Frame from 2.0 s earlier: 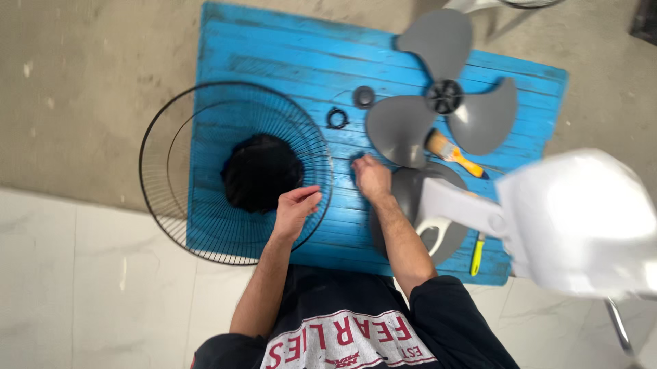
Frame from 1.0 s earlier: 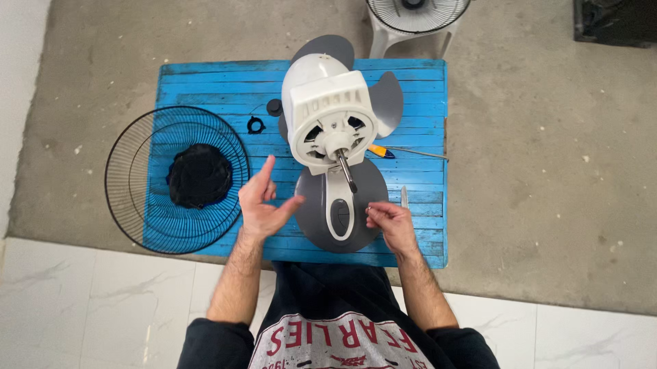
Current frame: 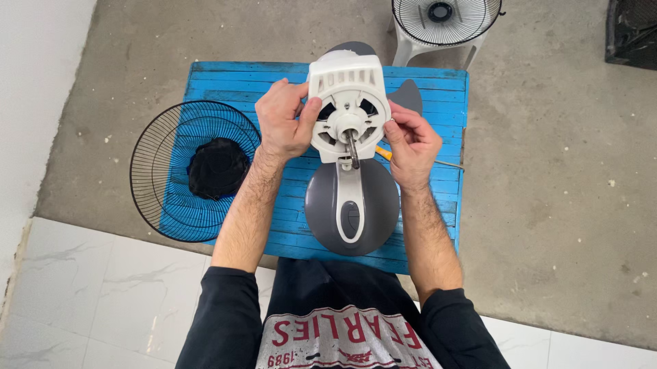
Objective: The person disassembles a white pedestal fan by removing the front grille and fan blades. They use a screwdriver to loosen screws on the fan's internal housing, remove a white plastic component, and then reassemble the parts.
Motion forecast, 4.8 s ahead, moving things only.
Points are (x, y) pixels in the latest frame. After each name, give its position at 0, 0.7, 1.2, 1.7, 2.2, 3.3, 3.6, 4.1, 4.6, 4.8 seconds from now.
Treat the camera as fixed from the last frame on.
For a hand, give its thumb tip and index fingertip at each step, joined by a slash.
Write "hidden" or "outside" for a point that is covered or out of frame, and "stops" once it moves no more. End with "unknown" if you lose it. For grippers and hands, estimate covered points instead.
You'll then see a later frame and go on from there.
small metal screw: (391, 117) (380, 126) (365, 123) (365, 120) (363, 118) stops
right hand: (388, 124)/(392, 117) (381, 130)/(385, 124) (363, 128)/(369, 120) (366, 126)/(373, 116) (365, 122)/(371, 116) (364, 128)/(373, 128) (362, 128)/(374, 127) (366, 131)/(367, 121) (364, 125)/(368, 121) (360, 131)/(365, 122)

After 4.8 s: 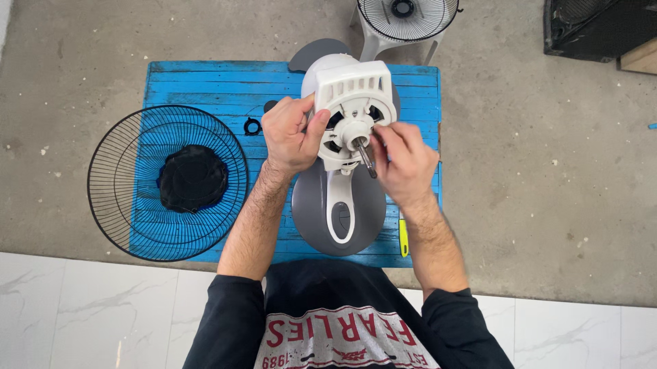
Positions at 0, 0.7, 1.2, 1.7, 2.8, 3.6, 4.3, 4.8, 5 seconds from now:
knife with yellow-green handle: (402, 225) (402, 225) (402, 225) (402, 225) (402, 225) (402, 225) (402, 225) (402, 225) (415, 220)
small metal screw: hidden hidden hidden (393, 193) (391, 165) (370, 130) (370, 130) (379, 132) (379, 132)
left hand: (326, 112)/(321, 97) (326, 111)/(321, 94) (284, 162)/(298, 156) (337, 210)/(349, 201) (339, 121)/(313, 40) (341, 115)/(338, 68) (347, 118)/(345, 74) (342, 112)/(346, 71) (341, 113)/(345, 70)
right hand: (371, 136)/(378, 127) (374, 130)/(384, 123) (418, 165)/(417, 166) (391, 194)/(394, 189) (393, 178)/(389, 167) (369, 141)/(377, 130) (372, 137)/(379, 128) (408, 215)/(438, 210) (403, 233)/(416, 230)

